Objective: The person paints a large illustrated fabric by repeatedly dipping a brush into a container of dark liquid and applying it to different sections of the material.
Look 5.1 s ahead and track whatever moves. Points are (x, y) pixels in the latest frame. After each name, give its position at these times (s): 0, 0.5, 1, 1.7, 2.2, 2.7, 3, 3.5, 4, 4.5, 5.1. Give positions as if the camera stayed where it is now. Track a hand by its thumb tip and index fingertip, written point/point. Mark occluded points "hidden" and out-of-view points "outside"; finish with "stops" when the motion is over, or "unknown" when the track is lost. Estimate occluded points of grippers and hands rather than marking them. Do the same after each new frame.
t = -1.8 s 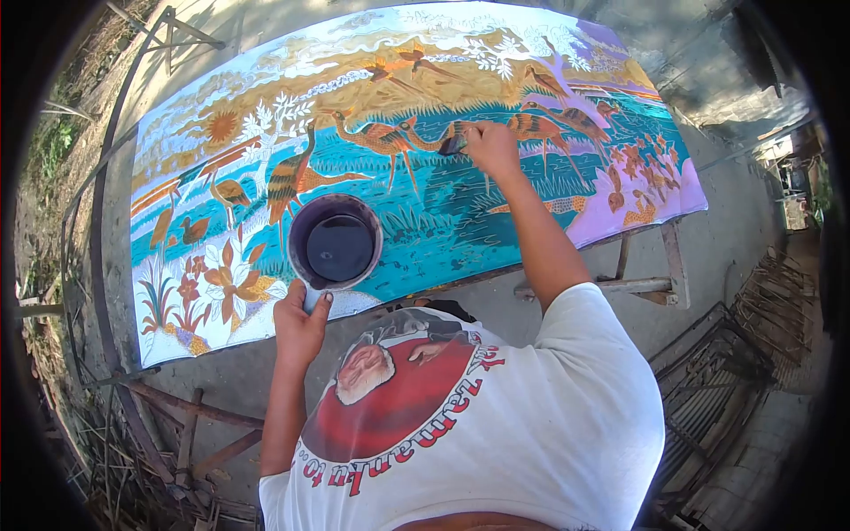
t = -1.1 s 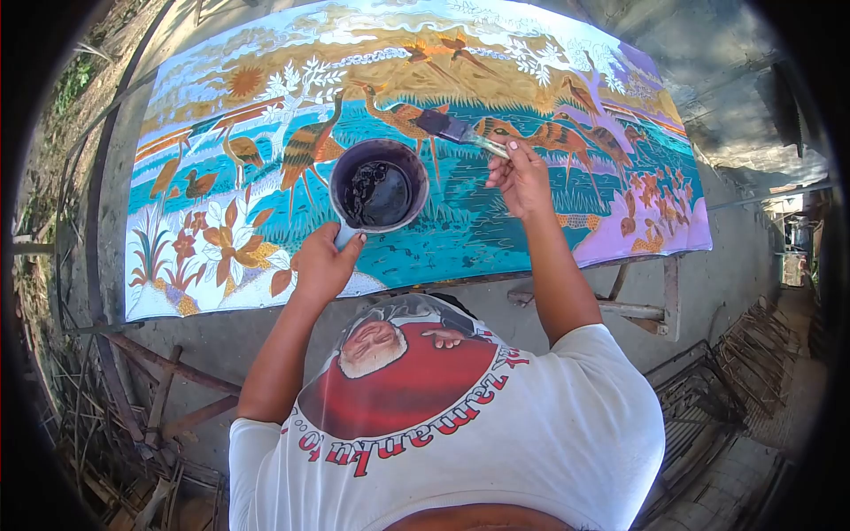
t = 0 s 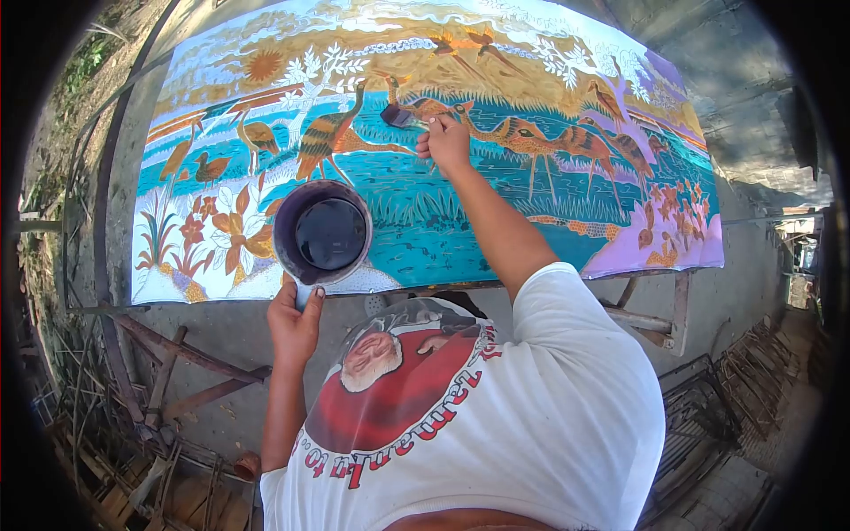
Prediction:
purple-stained plastic dipper with handle: (323, 234) (317, 243) (318, 252) (364, 257) (340, 251) (307, 245) (308, 244) (319, 232) (341, 254) (303, 248) (278, 252)
flat paintbrush with dark bristles: (414, 121) (476, 132) (492, 153) (379, 284) (478, 192) (441, 168) (507, 163) (487, 230) (354, 283) (501, 231) (495, 204)
left hand: (319, 289)/(314, 284) (313, 297)/(306, 308) (309, 303)/(301, 313) (336, 302)/(324, 293) (316, 299)/(306, 296) (297, 297)/(288, 310) (301, 298)/(292, 313) (299, 278)/(290, 285) (304, 288)/(284, 285) (276, 289)/(266, 291) (262, 298)/(251, 309)
right hand: (434, 115)/(424, 116) (493, 132)/(483, 130) (507, 155)/(496, 154) (394, 276)/(388, 269) (510, 195)/(497, 189) (463, 163)/(454, 162) (519, 167)/(510, 164) (519, 224)/(507, 224) (366, 282)/(368, 271) (525, 240)/(514, 234) (504, 208)/(497, 203)

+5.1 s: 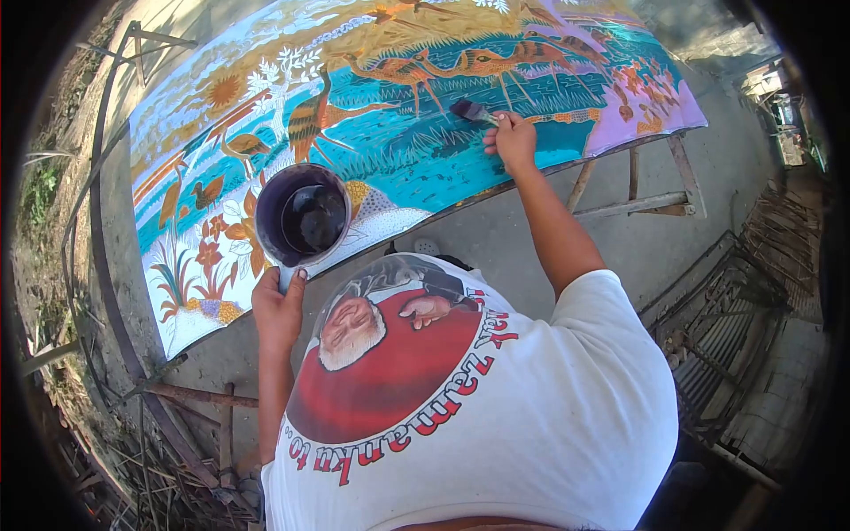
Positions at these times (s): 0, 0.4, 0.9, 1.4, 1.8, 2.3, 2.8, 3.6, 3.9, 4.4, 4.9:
purple-stained plastic dipper with handle: (303, 216) (290, 219) (289, 211) (313, 179) (293, 175) (258, 198) (255, 209) (242, 226) stops
flat paintbrush with dark bristles: (483, 115) (441, 107) (363, 133) (372, 157) (375, 107) (372, 75) (324, 93) (372, 92) (363, 112) (372, 90) (299, 103)
left hand: (300, 267)/(292, 285) (289, 270)/(281, 285) (279, 260)/(270, 261) (302, 225)/(287, 235) (280, 224)/(269, 235) (256, 248)/(243, 267) (254, 259)/(246, 274) (244, 273)/(239, 287) unknown
right hand: (493, 114)/(485, 115) (456, 100)/(448, 100) (398, 118)/(393, 125) (409, 154)/(395, 155) (392, 98)/(385, 102) (379, 69)/(374, 70) (334, 83)/(329, 87) (387, 82)/(382, 86) (381, 103)/(375, 108) (382, 86)/(375, 87) (309, 90)/(306, 94)

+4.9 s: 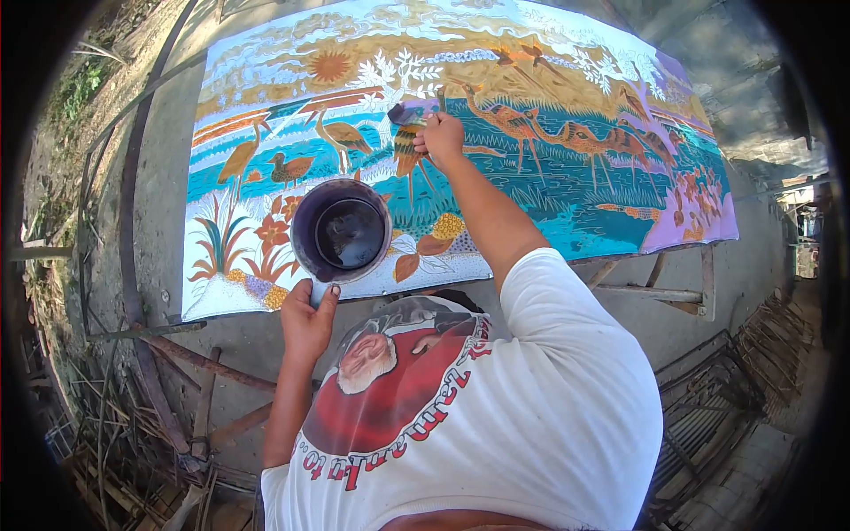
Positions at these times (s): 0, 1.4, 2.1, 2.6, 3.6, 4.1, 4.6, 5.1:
purple-stained plastic dipper with handle: (341, 232) (354, 197) (308, 236) (307, 242) (315, 246) (355, 234) (360, 222) (314, 238)
flat paintbrush with dark bristles: (418, 118) (446, 122) (416, 116) (385, 116) (449, 114) (377, 242) (465, 158) (395, 129)
left hand: (333, 285)/(320, 301) (345, 245)/(333, 255) (311, 287)/(299, 309) (312, 292)/(301, 313) (314, 298)/(304, 314) (346, 280)/(330, 278) (346, 270)/(332, 270) (310, 292)/(299, 304)
right hand: (434, 110)/(427, 112) (470, 119)/(459, 119) (431, 112)/(424, 113) (399, 110)/(392, 114) (463, 103)/(461, 107) (391, 226)/(386, 223) (504, 165)/(486, 160) (411, 121)/(402, 123)

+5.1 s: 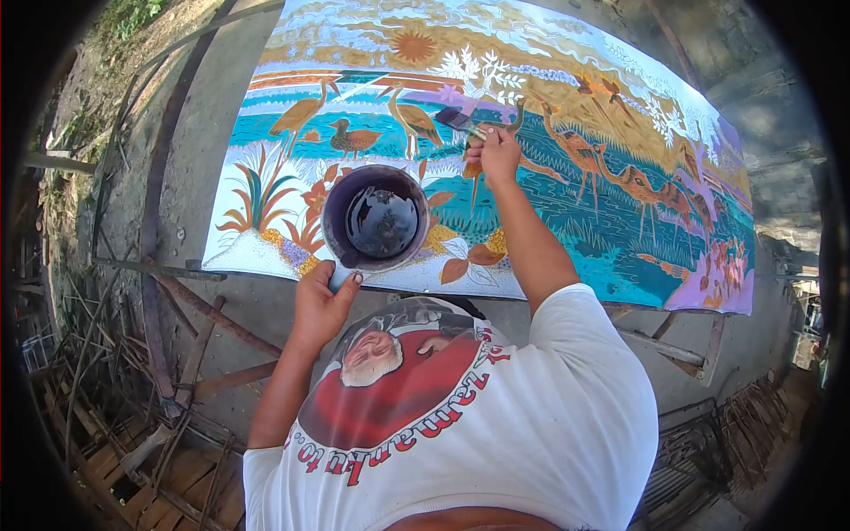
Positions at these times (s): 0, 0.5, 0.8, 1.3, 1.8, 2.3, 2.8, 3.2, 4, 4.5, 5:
purple-stained plastic dipper with handle: (375, 219) (332, 230) (303, 230) (254, 247) (250, 237) (264, 224) (305, 201) (337, 189) (294, 207) (287, 215) (326, 209)
flat paintbrush with dark bristles: (471, 129) (456, 130) (443, 127) (388, 128) (336, 125) (352, 116) (369, 156) (378, 199) (494, 152) (505, 175) (334, 234)
left hand: (358, 274)/(342, 284) (320, 282)/(307, 297) (287, 280)/(273, 292) (237, 291)/(229, 299) (239, 284)/(233, 294) (251, 271)/(240, 286) (280, 242)/(270, 245) (311, 230)/(300, 229) (274, 248)/(262, 258) (264, 256)/(254, 263) (293, 247)/(282, 246)
right hand: (491, 126)/(480, 124) (471, 128)/(462, 127) (453, 125)/(446, 124) (404, 127)/(398, 126) (345, 116)/(338, 126) (363, 110)/(359, 114) (414, 154)/(400, 152) (413, 201)/(402, 198) (509, 152)/(501, 147) (519, 175)/(518, 174) (349, 229)/(347, 225)

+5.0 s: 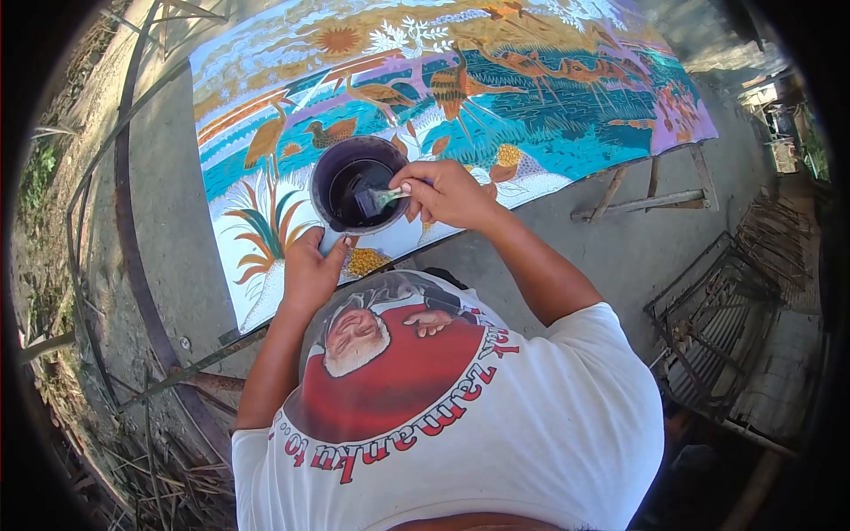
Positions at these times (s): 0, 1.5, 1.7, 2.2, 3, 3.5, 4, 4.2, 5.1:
purple-stained plastic dipper with handle: (360, 186) (316, 211) (325, 206) (283, 221) (246, 267) (228, 282) (220, 285) (222, 277) (206, 268)
flat paintbrush with dark bristles: (389, 196) (393, 128) (350, 193) (374, 152) (390, 116) (400, 109) (252, 179) (225, 285) (386, 103)
left hand: (345, 238)/(330, 246) (311, 262)/(301, 272) (317, 257)/(307, 263) (285, 268)/(277, 285) (257, 316)/(255, 335) (241, 328)/(242, 340) (231, 329)/(229, 342) (230, 322)/(226, 335) (212, 316)/(212, 326)
right hand: (404, 182)/(396, 183) (427, 115)/(411, 121) (360, 175)/(353, 173) (407, 138)/(392, 143) (393, 106)/(387, 108) (407, 105)/(400, 106) (272, 152)/(266, 162) (222, 258)/(225, 257) (403, 96)/(396, 96)

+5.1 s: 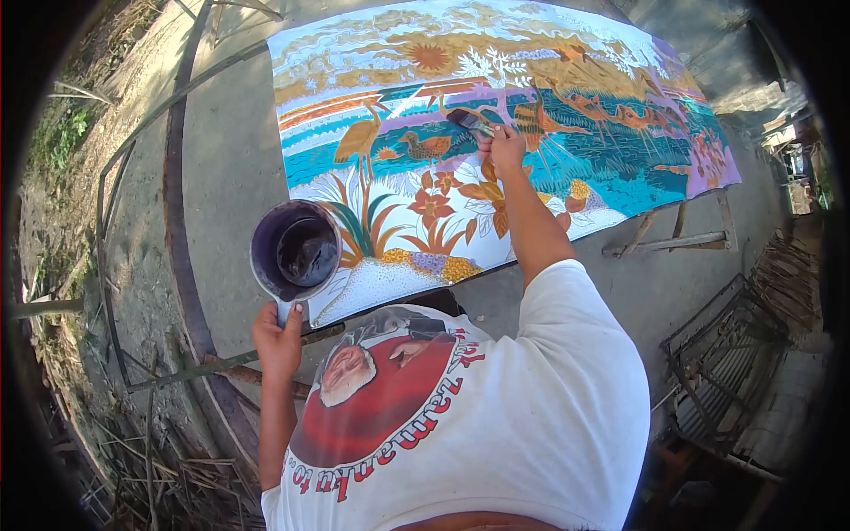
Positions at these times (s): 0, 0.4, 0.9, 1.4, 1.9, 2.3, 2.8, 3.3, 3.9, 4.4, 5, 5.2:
flat paintbrush with dark bristles: (479, 126) (470, 116) (466, 112) (506, 100) (496, 103) (472, 94) (452, 96) (459, 97) (448, 95) (459, 95) (456, 94) (434, 97)
right hand: (497, 123)/(489, 122) (483, 112)/(475, 112) (481, 108)/(474, 109) (518, 100)/(512, 100) (508, 101)/(501, 103) (482, 91)/(476, 93) (462, 89)/(456, 96) (469, 90)/(462, 93) (461, 87)/(452, 93) (472, 91)/(465, 94) (469, 88)/(462, 91) (444, 90)/(437, 94)

